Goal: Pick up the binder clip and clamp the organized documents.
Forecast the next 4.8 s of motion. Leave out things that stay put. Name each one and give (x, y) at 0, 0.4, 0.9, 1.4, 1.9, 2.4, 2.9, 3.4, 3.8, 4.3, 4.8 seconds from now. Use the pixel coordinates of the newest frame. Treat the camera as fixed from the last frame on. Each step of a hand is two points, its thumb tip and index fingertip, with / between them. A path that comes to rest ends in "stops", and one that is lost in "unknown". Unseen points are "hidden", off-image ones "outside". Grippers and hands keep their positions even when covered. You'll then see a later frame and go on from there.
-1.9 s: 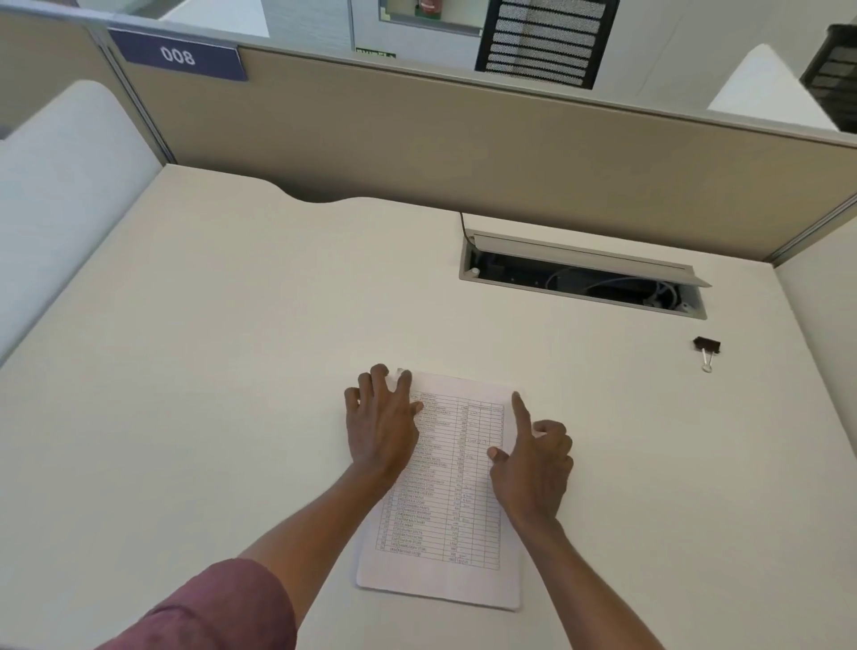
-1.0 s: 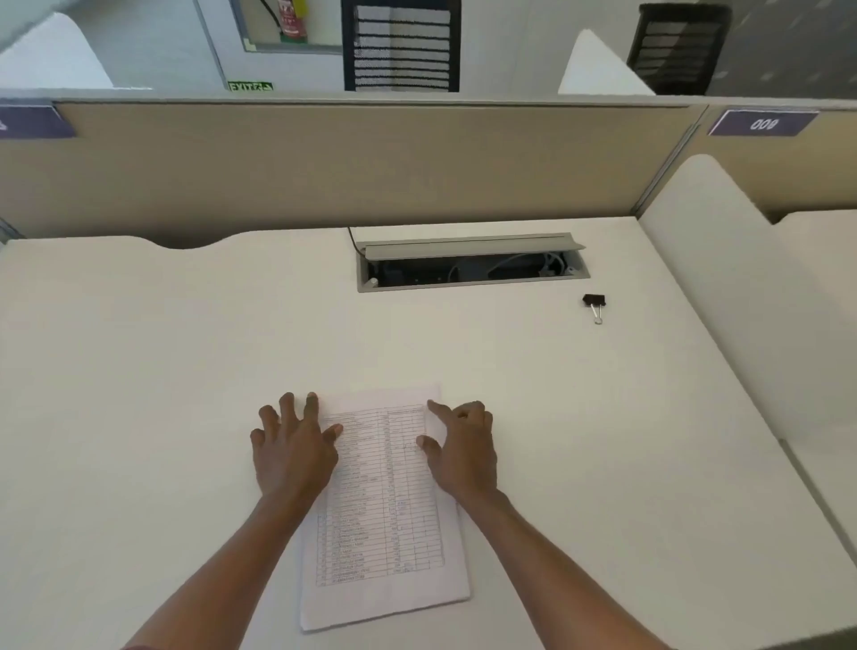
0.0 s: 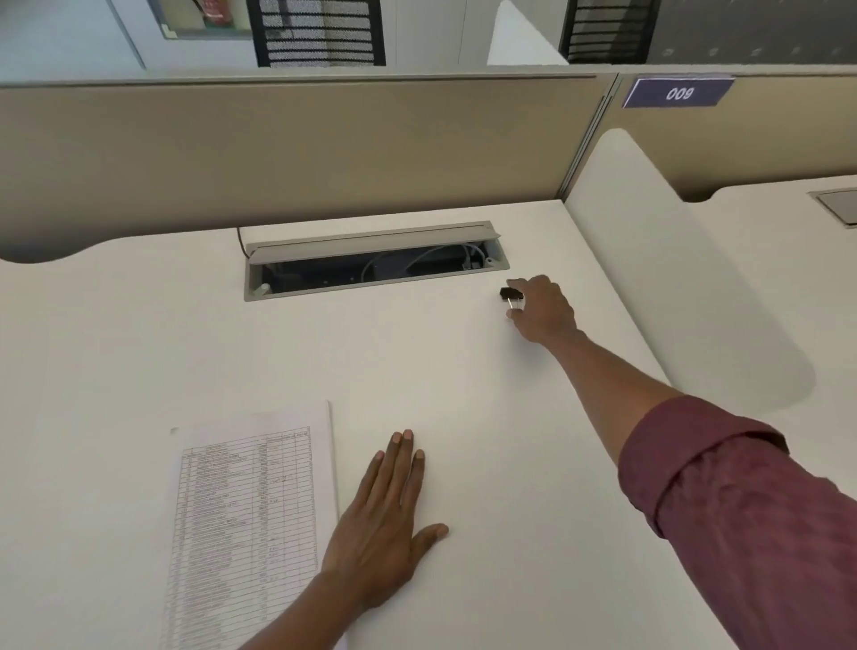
black binder clip: (510, 295) (512, 317) (461, 385) (311, 572) (230, 630) outside (178, 648) outside outside outside outside
left hand: (441, 518)/(415, 451) (441, 517)/(417, 449) (429, 507)/(415, 458) (267, 574)/(268, 584) (182, 645)/outside outside outside outside outside outside outside
right hand: (512, 311)/(512, 285) (509, 327)/(510, 318) (453, 380)/(467, 377) (312, 543)/(312, 538) (230, 603)/(230, 589) outside/(184, 639) outside/(201, 649) (216, 638)/(201, 642) outside outside outside/(201, 625)

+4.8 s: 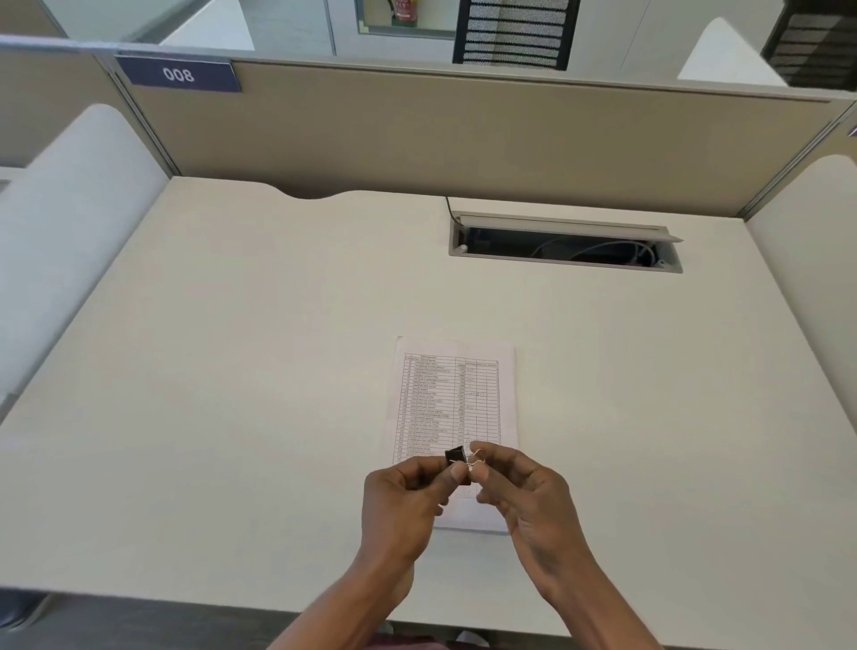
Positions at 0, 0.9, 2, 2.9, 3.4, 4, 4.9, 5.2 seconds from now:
black binder clip: (458, 461) (449, 390) (448, 398) (447, 399) (447, 398) (447, 396) (420, 332) (418, 330)
left hand: (462, 464)/(461, 466) (409, 357)/(385, 361) (433, 340)/(389, 343) (442, 338)/(389, 336) (403, 346)/(402, 357) stops
right hand: (475, 471)/(472, 453) (456, 387)/(456, 384) (451, 394)/(455, 389) (451, 396)/(456, 388) (452, 394)/(457, 387) (452, 391)/(454, 389) (424, 328)/(423, 319) (421, 327)/(420, 316)

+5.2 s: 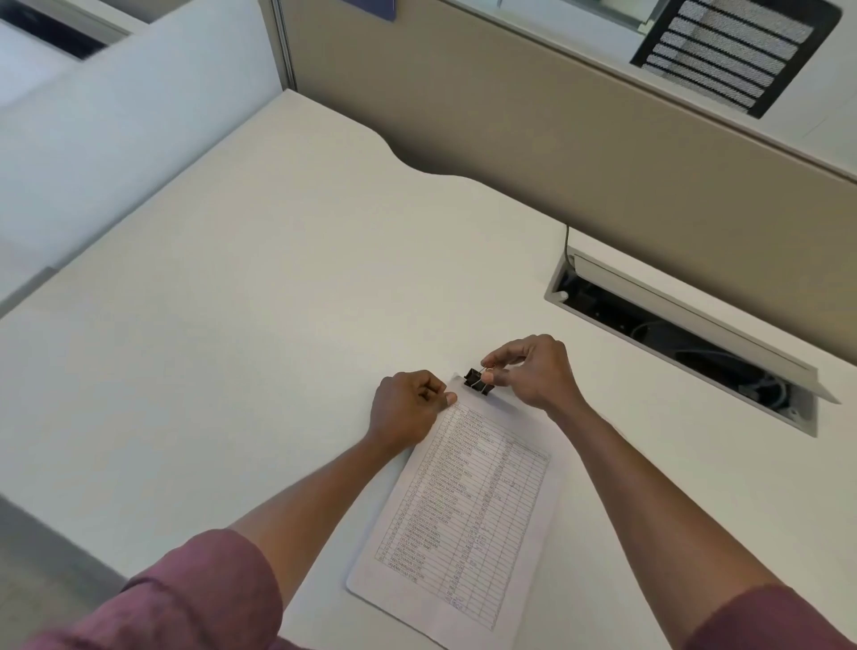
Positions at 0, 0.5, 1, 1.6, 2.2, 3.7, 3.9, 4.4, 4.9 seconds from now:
stack of printed paper documents: (470, 511) (468, 511) (468, 511) (468, 511) (469, 511) (490, 472) (521, 444) (519, 468) (515, 461)
black binder clip: (478, 382) (470, 380) (466, 386) (464, 384) (463, 384) (456, 337) (467, 308) (449, 385) (456, 362)
left hand: (453, 396)/(442, 397) (455, 399)/(444, 399) (456, 397)/(446, 397) (455, 397)/(446, 396) (455, 396)/(445, 396) (459, 373)/(450, 364) (477, 433)/(481, 406) (478, 444)/(476, 409) (472, 444)/(468, 410)
right hand: (483, 380)/(487, 367) (475, 377)/(478, 365) (470, 380)/(471, 368) (471, 380)/(469, 369) (468, 378)/(467, 369) (525, 472)/(531, 443) (554, 467)/(567, 437) (525, 489)/(573, 461) (516, 484)/(561, 456)

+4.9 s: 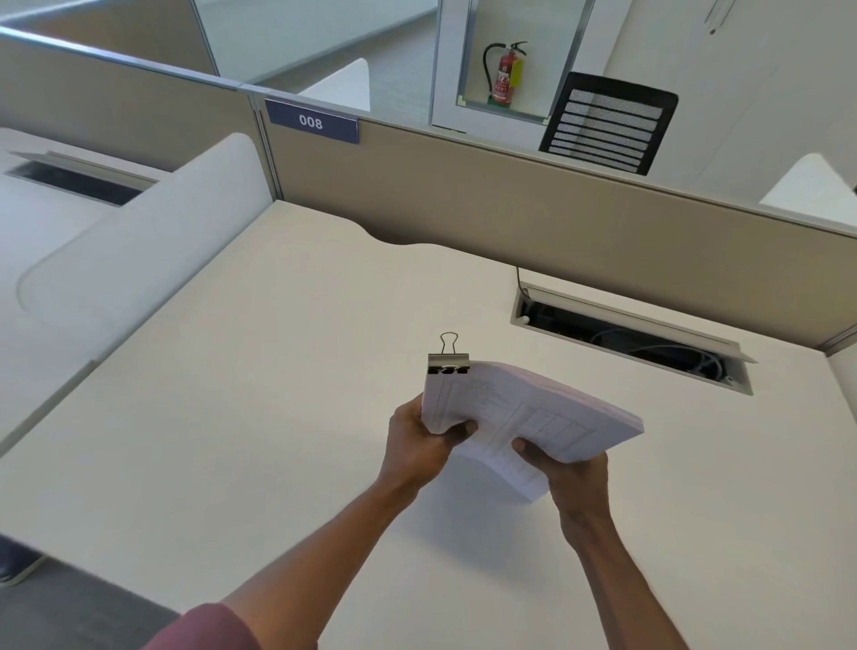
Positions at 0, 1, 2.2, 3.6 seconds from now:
stack of printed paper documents: (509, 429) (498, 416) (447, 358) (455, 298)
black binder clip: (449, 362) (462, 299) (418, 282) (435, 237)
left hand: (473, 423)/(465, 398) (473, 425)/(457, 405) (415, 358)/(405, 353) (439, 314)/(415, 292)
right hand: (513, 447)/(542, 418) (509, 437)/(520, 413) (490, 401)/(491, 394) (469, 352)/(491, 334)

